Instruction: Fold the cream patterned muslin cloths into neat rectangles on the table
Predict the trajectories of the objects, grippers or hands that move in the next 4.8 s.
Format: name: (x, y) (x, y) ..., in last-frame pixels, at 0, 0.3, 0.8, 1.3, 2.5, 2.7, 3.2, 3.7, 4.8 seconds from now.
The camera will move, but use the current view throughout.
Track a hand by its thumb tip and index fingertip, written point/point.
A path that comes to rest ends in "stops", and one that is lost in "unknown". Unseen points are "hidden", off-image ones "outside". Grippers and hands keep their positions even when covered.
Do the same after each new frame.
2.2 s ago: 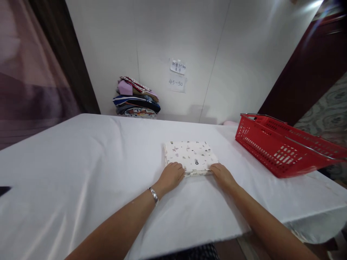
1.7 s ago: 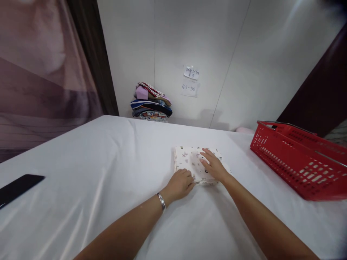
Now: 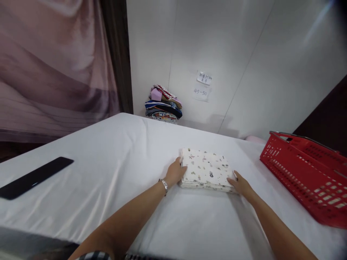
folded cream patterned muslin cloth: (206, 168) (210, 168) (213, 166) (212, 165) (212, 164) stops
left hand: (185, 166)/(182, 159) (196, 179)/(192, 173) (188, 168)/(189, 158) (189, 170)/(192, 165) (189, 174)/(190, 172) (188, 174)/(189, 173) (188, 174)/(195, 172) (198, 176)/(200, 173) (200, 177)/(201, 177)
right hand: (228, 177)/(232, 171) (232, 165)/(237, 158) (232, 168)/(240, 165) (224, 170)/(233, 163) (205, 180)/(202, 175) (205, 180)/(202, 175) (208, 182)/(204, 176) (213, 181)/(209, 177) (213, 181)/(209, 179)

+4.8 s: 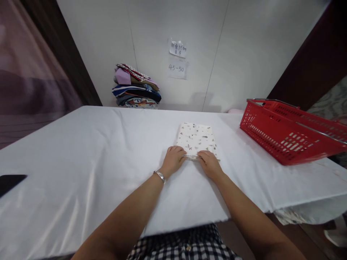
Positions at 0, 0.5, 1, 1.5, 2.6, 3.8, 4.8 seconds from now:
left hand: (186, 156)/(187, 156) (186, 153)/(186, 156) (186, 155)/(186, 156) (187, 156)/(186, 156) (192, 156)/(193, 156) stops
right hand: (199, 157)/(196, 156) (200, 156)/(196, 155) (198, 159)/(195, 156) (199, 156)/(196, 155) (201, 158)/(197, 155) (214, 154)/(216, 157) (218, 154)/(221, 158)

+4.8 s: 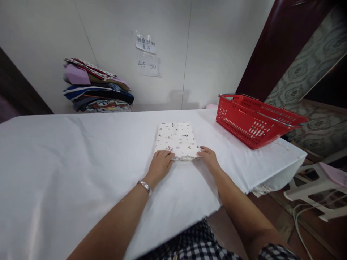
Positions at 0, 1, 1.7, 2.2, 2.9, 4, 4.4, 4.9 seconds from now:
folded cream patterned muslin cloth: (176, 140) (176, 140) (176, 140) (176, 140) (176, 144) (174, 148) stops
left hand: (171, 160)/(176, 156) (171, 161)/(175, 157) (170, 161)/(176, 156) (168, 160)/(170, 153) (158, 167)/(167, 158) (172, 151)/(167, 144) (172, 150)/(167, 144) (169, 140)/(163, 134)
right hand: (198, 152)/(201, 155) (196, 152)/(200, 157) (198, 154)/(201, 157) (198, 155)/(200, 157) (198, 158)/(198, 156) (179, 147)/(182, 138) (180, 142)/(184, 136) (177, 138)/(180, 131)

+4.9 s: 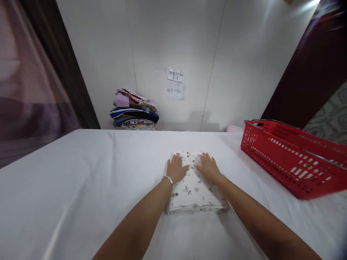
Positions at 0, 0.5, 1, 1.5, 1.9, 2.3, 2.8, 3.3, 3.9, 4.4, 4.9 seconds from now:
folded cream patterned muslin cloth: (192, 178) (192, 178) (192, 179) (179, 187) (180, 183) (179, 182) (182, 182) (185, 182) (185, 181) (185, 180) (186, 178)
left hand: (188, 166)/(182, 157) (187, 165)/(183, 157) (179, 178)/(171, 169) unknown
right hand: (196, 165)/(200, 156) (196, 161)/(199, 155) (213, 186)/(215, 174) (201, 208)/(203, 186) (209, 165)/(208, 161) (204, 163)/(205, 164) (204, 163)/(204, 157) (182, 179)/(182, 169) (182, 210)/(178, 193) (182, 210)/(177, 193) (195, 209)/(181, 197)

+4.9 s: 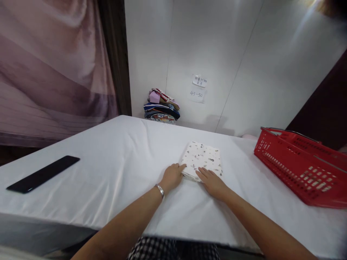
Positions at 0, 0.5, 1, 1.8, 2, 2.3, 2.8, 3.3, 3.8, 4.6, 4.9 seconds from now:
folded cream patterned muslin cloth: (202, 160) (211, 161) (211, 162) (212, 162) (212, 162) (212, 162) (212, 162) (212, 162) (215, 163) (210, 166) (211, 166)
left hand: (181, 174)/(186, 166) (198, 164)/(200, 161) (188, 152)/(187, 151) (192, 164)/(189, 166) (204, 161)/(202, 154) (206, 166)/(201, 158) (204, 156)/(198, 149) (204, 156)/(198, 150) (203, 156)/(198, 150) (199, 164)/(193, 160) (193, 154)/(190, 152)
right hand: (206, 182)/(197, 172) (218, 181)/(214, 170) (222, 189)/(210, 179) (227, 183)/(227, 174) (218, 170)/(221, 162) (218, 167)/(222, 164) (219, 159)/(223, 156) (219, 159)/(223, 155) (234, 168)/(238, 164) (234, 166)/(239, 161) (235, 169)/(245, 167)

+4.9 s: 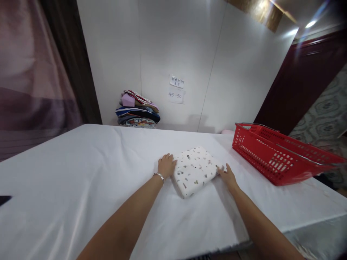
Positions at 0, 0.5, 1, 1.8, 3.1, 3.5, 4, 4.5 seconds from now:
left hand: (176, 160)/(173, 158) (174, 176)/(171, 175) (174, 177)/(172, 179) (173, 178)/(174, 171) (171, 176)/(171, 181) (173, 177)/(172, 179) (171, 179)/(172, 179) (170, 179)/(170, 180)
right hand: (218, 168)/(226, 164) (209, 159)/(213, 152) (193, 152)/(190, 150) (183, 147)/(182, 148) (185, 150)/(181, 147) (183, 156)/(178, 157) (181, 155)/(179, 156) (180, 158)/(180, 152)

